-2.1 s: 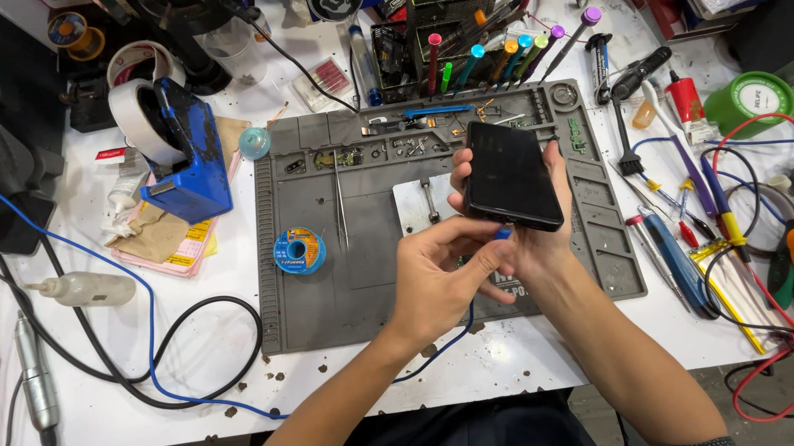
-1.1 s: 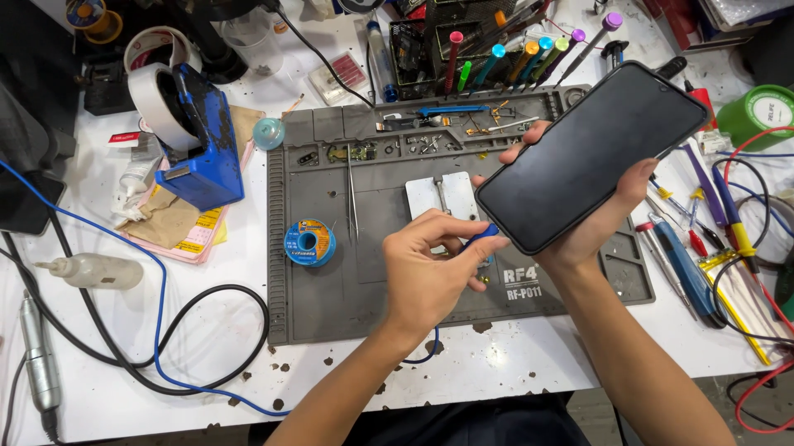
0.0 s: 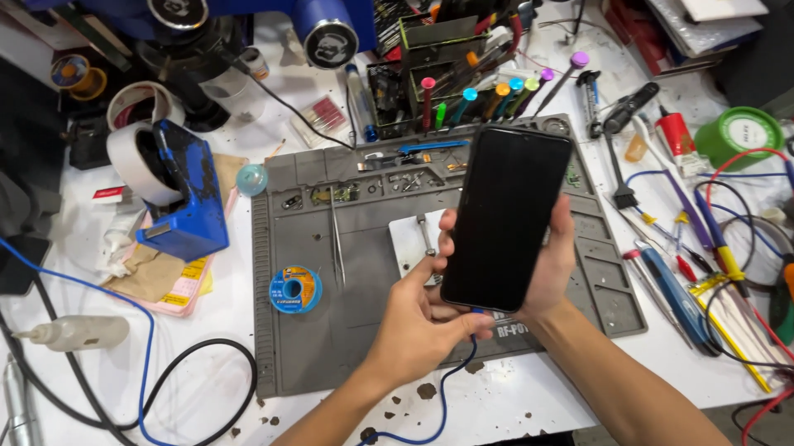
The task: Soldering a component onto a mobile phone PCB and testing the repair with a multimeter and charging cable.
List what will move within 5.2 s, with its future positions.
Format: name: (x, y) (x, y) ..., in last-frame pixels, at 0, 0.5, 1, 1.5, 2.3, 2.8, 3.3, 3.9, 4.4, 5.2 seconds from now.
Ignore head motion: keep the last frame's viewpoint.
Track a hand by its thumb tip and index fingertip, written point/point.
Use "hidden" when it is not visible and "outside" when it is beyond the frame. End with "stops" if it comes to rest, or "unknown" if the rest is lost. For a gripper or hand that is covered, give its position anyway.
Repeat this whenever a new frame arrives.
black smartphone: (506, 218) (509, 226) (499, 228) (492, 228) (497, 232) (497, 232) (496, 231) (495, 234) (525, 245) outside
blue charging cable: (476, 312) (475, 321) (471, 322) (476, 322) (476, 324) (476, 324) (477, 323) (477, 324) (477, 335) (425, 299)
left hand: (490, 319)/(467, 272) (486, 329)/(456, 283) (484, 328)/(454, 284) (487, 331)/(453, 274) (487, 330)/(457, 286) (487, 329)/(461, 285) (487, 331)/(460, 281) (489, 331)/(466, 286) (493, 346)/(484, 332) (432, 301)/(435, 291)
right hand: (564, 199)/(452, 221) (568, 215)/(450, 230) (553, 211)/(453, 218) (533, 223)/(447, 215) (549, 223)/(430, 230) (545, 223)/(431, 229) (544, 223)/(431, 228) (541, 222)/(432, 230) (582, 239)/(478, 217) outside

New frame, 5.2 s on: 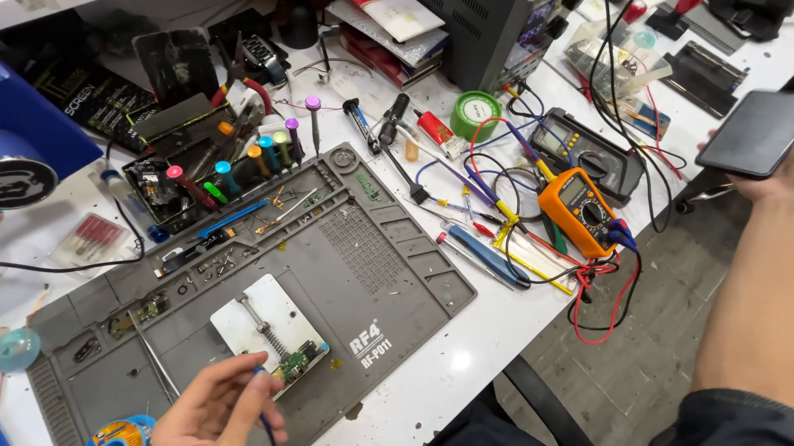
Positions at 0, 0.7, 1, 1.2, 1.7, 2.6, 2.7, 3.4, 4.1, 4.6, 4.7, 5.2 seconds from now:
blue charging cable: (261, 374) (287, 406) (294, 413) (320, 409) (301, 380) (298, 379) (297, 379) (294, 380) (289, 381) (298, 385) stops
left hand: (267, 373)/(271, 360) (305, 407)/(291, 413) (312, 416)/(301, 423) (316, 415)/(320, 417) (269, 426)/(243, 411) (266, 394)/(266, 358) (264, 394)/(266, 357) (262, 410)/(273, 354) (262, 412)/(270, 357) (261, 401)/(250, 367) (260, 402)/(247, 370) (277, 405)/(253, 375)

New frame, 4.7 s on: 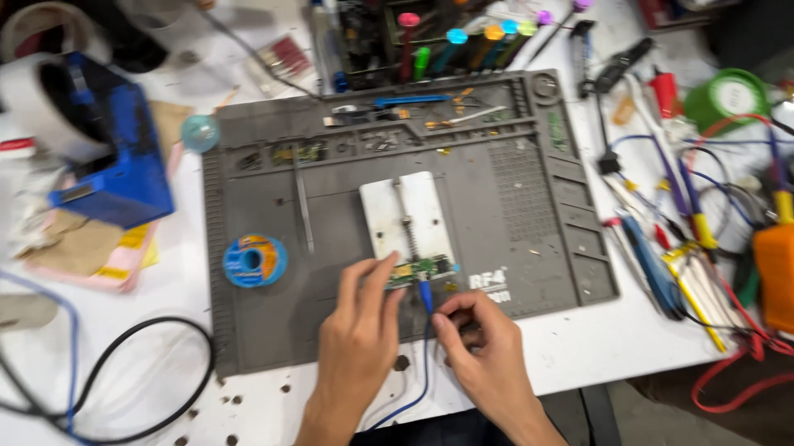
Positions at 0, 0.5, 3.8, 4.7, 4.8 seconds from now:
orange digital multimeter: (777, 275) outside (487, 226) stops
black-lead multimeter probe: (779, 180) (779, 180) (449, 246) (406, 296) (419, 293)
red-lead multimeter probe: (697, 213) (697, 213) (638, 282) (489, 263) (486, 267)
left hand: (394, 290)/(397, 257) (403, 300)/(394, 263) (464, 265)/(472, 236) (418, 250)/(425, 221) (427, 257)/(427, 230)
right hand: (439, 316)/(444, 318) (780, 293)/outside (586, 260)/(586, 255) (454, 238)/(449, 236) (449, 235)/(440, 237)

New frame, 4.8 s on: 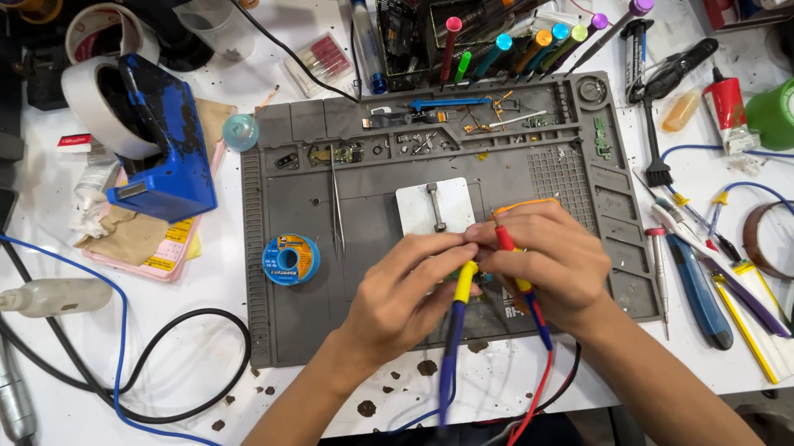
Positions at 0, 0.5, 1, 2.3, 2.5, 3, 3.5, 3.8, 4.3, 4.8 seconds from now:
black-lead multimeter probe: (457, 316) (382, 273) (374, 277) (375, 285) (375, 288) (375, 293) (388, 298) (390, 302) (404, 312) (405, 313)
red-lead multimeter probe: (525, 287) (708, 205) (632, 293) (563, 332) (577, 312) (563, 328) (551, 328) (549, 327) stops
left hand: (467, 280)/(469, 252) (426, 254)/(435, 239) (416, 251)/(422, 246) (422, 263)/(433, 256) (423, 265)/(435, 258) (425, 268)/(435, 263) (437, 272)/(441, 273) (440, 273)/(443, 274) (444, 278)/(446, 276) (446, 277)/(446, 277)
right hand: (492, 259)/(481, 258) (710, 212)/(648, 172) (583, 254)/(582, 250) (510, 313)/(515, 275) (508, 294)/(508, 282) (498, 292)/(516, 289) (489, 290)/(505, 288) stops

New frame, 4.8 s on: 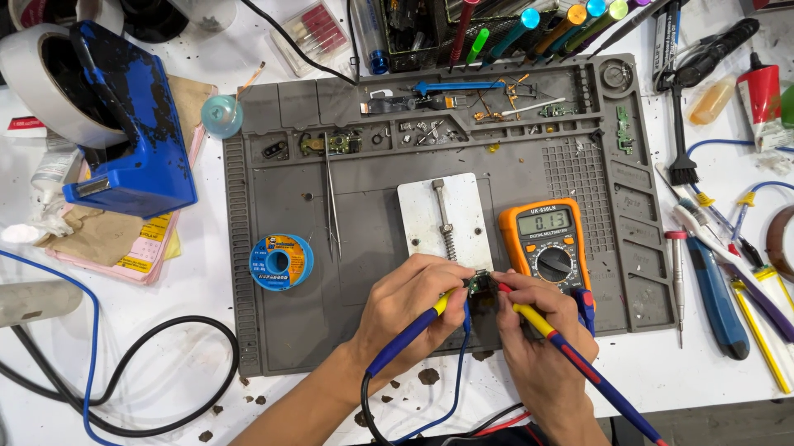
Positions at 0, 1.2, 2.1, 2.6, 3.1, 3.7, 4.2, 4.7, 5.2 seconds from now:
black-lead multimeter probe: (414, 328) (416, 330) (416, 326) (406, 323) (410, 323) (411, 324) (411, 324) (410, 323) (394, 310)

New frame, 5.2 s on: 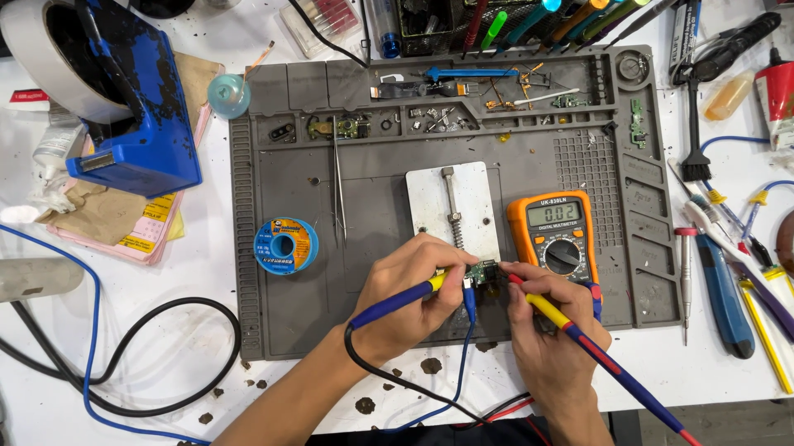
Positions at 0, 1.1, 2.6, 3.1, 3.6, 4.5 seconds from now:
black-lead multimeter probe: (403, 297) (402, 280) stops
red-lead multimeter probe: (578, 336) (584, 317) (572, 279) (577, 267) (578, 266) (575, 277)
left hand: (458, 269)/(466, 265) (452, 279)/(442, 280) stops
right hand: (513, 288)/(530, 287) (516, 296)/(534, 287) (502, 276)/(512, 274) (508, 265)/(488, 266) (508, 266)/(485, 267) (500, 274)/(492, 269)

